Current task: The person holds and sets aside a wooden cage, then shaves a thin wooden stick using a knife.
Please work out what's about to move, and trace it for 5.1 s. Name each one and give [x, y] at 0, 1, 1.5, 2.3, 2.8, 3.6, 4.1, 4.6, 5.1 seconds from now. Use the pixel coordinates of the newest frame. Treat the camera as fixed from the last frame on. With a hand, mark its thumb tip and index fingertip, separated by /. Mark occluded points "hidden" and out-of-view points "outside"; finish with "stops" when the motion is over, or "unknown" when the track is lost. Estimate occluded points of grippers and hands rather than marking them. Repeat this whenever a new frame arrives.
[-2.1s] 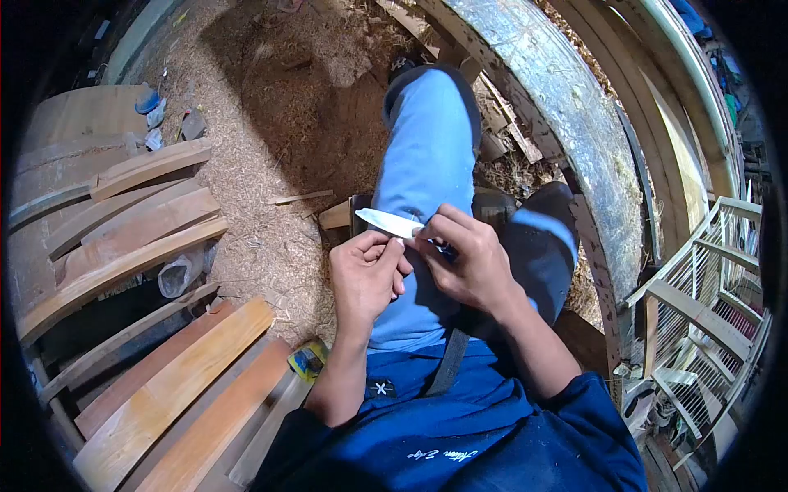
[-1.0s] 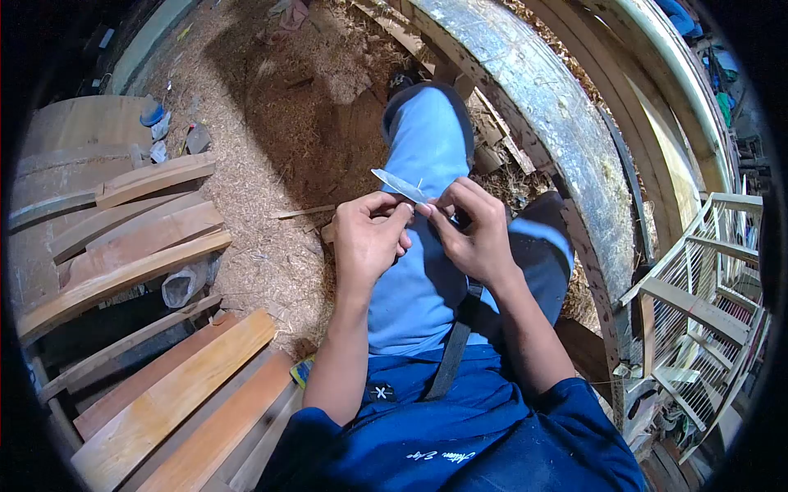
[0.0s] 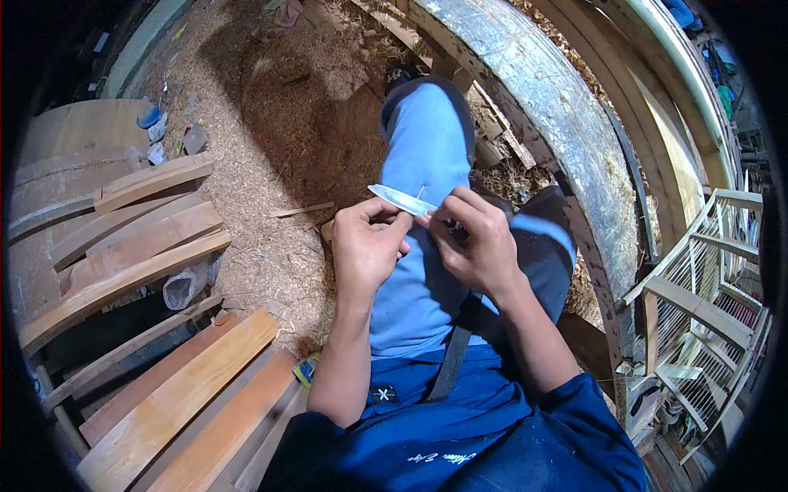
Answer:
steel knife: [426, 210] [447, 208] [448, 217] [456, 219] [449, 230] [454, 228] [450, 231] [456, 226] [452, 237]
thin wooden stick: [409, 213] [412, 212] [380, 273] [379, 275] [377, 276] stops
right hand: [433, 223]/[445, 219] [444, 222]/[462, 227] [450, 224]/[469, 230] [456, 227]/[474, 234] [452, 238]/[472, 245] [453, 240]/[468, 243] [449, 245]/[464, 248] [456, 237]/[471, 240] [450, 247]/[467, 251]

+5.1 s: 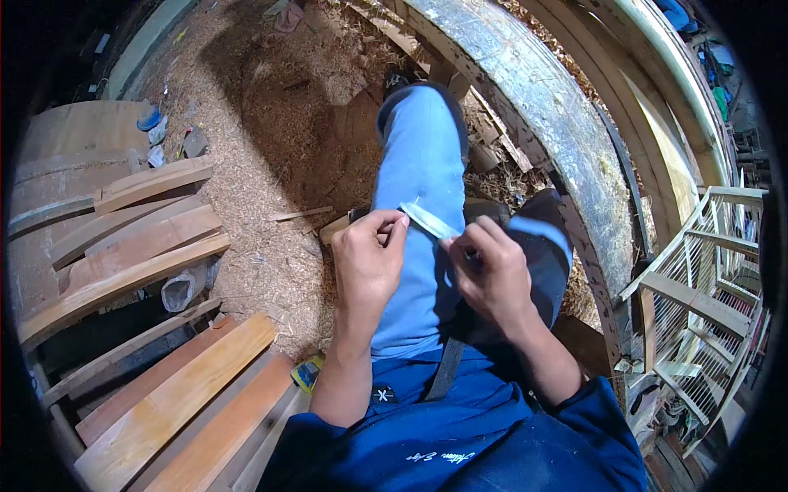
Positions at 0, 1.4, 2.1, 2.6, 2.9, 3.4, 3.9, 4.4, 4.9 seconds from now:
steel knife: [449, 235] [455, 228] [449, 240] [479, 222] [463, 225] [431, 235] [431, 230] [424, 232] [430, 224]
right hand: [448, 245]/[464, 249] [455, 238]/[471, 241] [450, 244]/[467, 248] [482, 228]/[477, 209] [471, 247]/[460, 221] [446, 260]/[436, 232] [443, 257]/[434, 227] stops

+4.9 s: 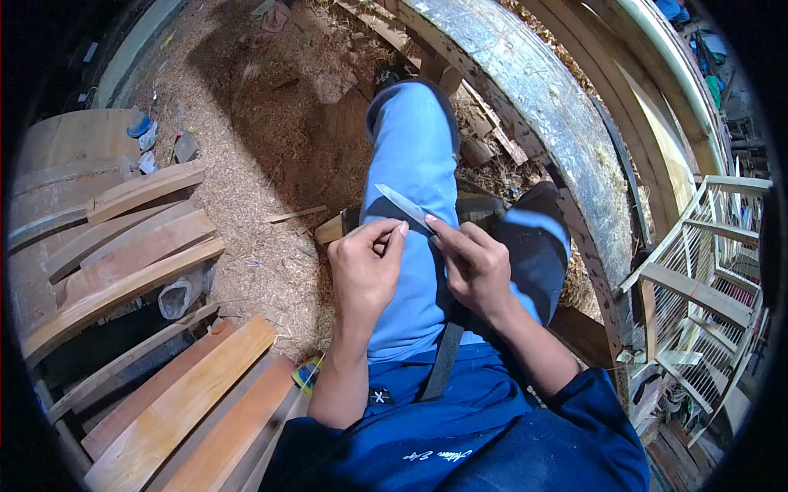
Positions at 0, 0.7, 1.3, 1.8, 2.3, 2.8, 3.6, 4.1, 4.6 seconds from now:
steel knife: [427, 221] [452, 200] [424, 198] [423, 201] [435, 190] [424, 203] [435, 196] [417, 217] [414, 220]
thin wooden stick: [366, 287] [367, 286] [365, 254] [365, 257] [366, 257] [364, 261] [356, 275] [360, 279] [362, 277]
left hand: [401, 230]/[398, 226] [404, 223]/[401, 223] [400, 200]/[395, 193] [403, 197]/[395, 192] [406, 197]/[401, 192] [403, 200]/[396, 196] [396, 214]/[392, 208] [399, 226]/[395, 217] [400, 220]/[394, 214]
right hand: [435, 253]/[426, 223] [459, 224]/[455, 195] [433, 218]/[430, 198] [437, 223]/[431, 199] [439, 217]/[434, 194] [445, 217]/[437, 199] [445, 214]/[440, 196] [434, 233]/[428, 214] [426, 238]/[423, 216]

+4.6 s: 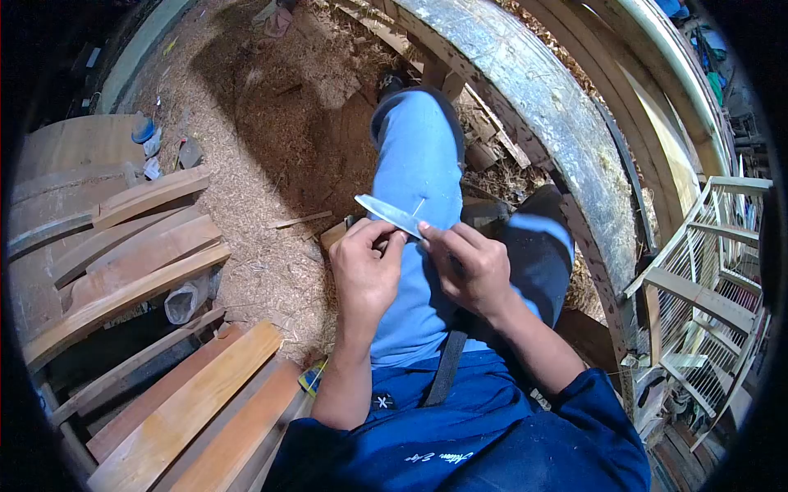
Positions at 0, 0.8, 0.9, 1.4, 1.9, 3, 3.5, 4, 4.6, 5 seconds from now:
steel knife: [417, 229] [435, 215] [424, 230] [437, 215] [425, 228] [475, 228] [437, 235] [434, 237] [437, 230] [441, 229]
thin wooden stick: [367, 285] [372, 284] [372, 285] [372, 284] [372, 285] [376, 289] [382, 280] stops
left hand: [403, 229]/[397, 223] [408, 231]/[404, 226] [408, 233]/[403, 229] [406, 230]/[402, 228] [405, 231]/[400, 228] [413, 236]/[404, 232] stops
right hand: [430, 247]/[426, 225] [447, 234]/[440, 213] [434, 249]/[431, 229] [444, 236]/[438, 217] [434, 246]/[431, 228] [470, 234]/[472, 222] [450, 249]/[453, 247] [447, 249]/[453, 248] [451, 240]/[456, 240] [447, 247]/[453, 246]

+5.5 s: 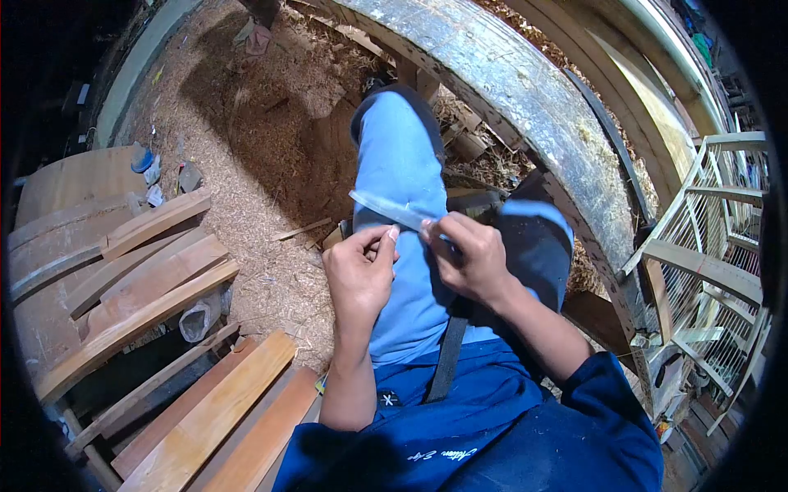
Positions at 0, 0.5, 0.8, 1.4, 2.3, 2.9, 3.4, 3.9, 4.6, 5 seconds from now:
steel knife: [419, 223] [488, 205] [489, 217] [508, 214] [481, 299] [479, 309] [483, 309] [472, 314] [478, 313] [472, 307]
thin wooden stick: [369, 278] [408, 257] [424, 262] [451, 247] hidden hidden hidden hidden hidden hidden
left hand: [392, 231]/[392, 232] [412, 253]/[410, 248] [426, 261]/[422, 254] [445, 258]/[441, 249] [440, 295]/[452, 276] [441, 304]/[455, 288] [452, 311]/[463, 297] [429, 302]/[445, 287] [441, 312]/[447, 303] [437, 303]/[443, 286]
right hand: [428, 236]/[434, 232] [473, 213]/[451, 222] [474, 219]/[450, 233] [475, 227]/[460, 229] [472, 326]/[443, 257] [478, 340]/[437, 278] [476, 335]/[446, 288] [461, 345]/[430, 278] [466, 336]/[436, 294] [460, 338]/[443, 254]

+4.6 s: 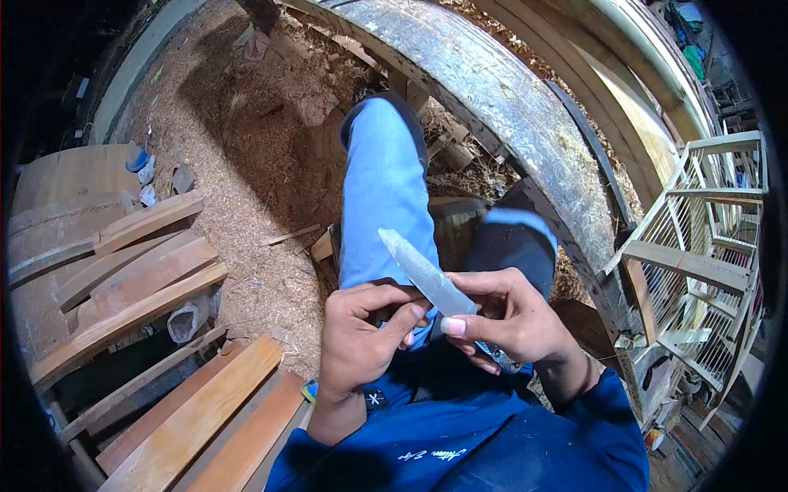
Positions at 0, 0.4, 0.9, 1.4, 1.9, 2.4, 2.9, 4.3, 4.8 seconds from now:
steel knife: [456, 304] [451, 298] [450, 281] [564, 251] [560, 261] [565, 257] [565, 248] [570, 246] [423, 260]
thin wooden stick: hidden hidden hidden [430, 261] [450, 274] [460, 270] [455, 263] [452, 267] [391, 261]
left hand: [422, 305]/[428, 297] [418, 296]/[423, 281] [412, 283]/[412, 264] [478, 257]/[479, 248] [477, 273]/[493, 257] [477, 269]/[479, 254] [457, 269]/[457, 259] [446, 271]/[445, 263] [387, 267]/[386, 262]
right hand: [444, 325]/[417, 287] [439, 327]/[423, 249] [440, 301]/[438, 248] [509, 256]/[506, 246] [516, 264]/[502, 258] [528, 251]/[519, 246] [543, 235]/[522, 240] [536, 230]/[523, 232] [425, 275]/[426, 240]

